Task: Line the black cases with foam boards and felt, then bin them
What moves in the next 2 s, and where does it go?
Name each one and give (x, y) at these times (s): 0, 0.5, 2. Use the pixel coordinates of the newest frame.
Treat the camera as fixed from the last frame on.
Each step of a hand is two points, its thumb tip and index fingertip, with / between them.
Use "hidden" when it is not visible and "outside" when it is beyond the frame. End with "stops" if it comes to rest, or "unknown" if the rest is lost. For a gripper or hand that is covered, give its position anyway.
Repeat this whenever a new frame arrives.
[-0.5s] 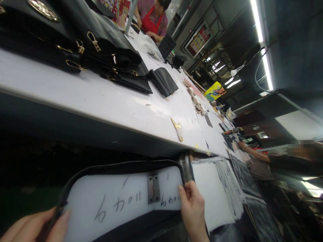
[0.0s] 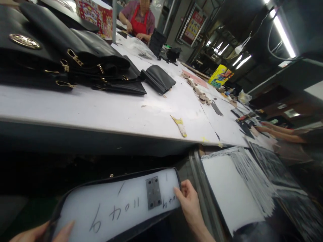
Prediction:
white hinged board marked 11049: (119, 205) (126, 203) (119, 210)
right hand: (175, 187)/(179, 189) (174, 169)/(180, 178) (173, 169)/(172, 174)

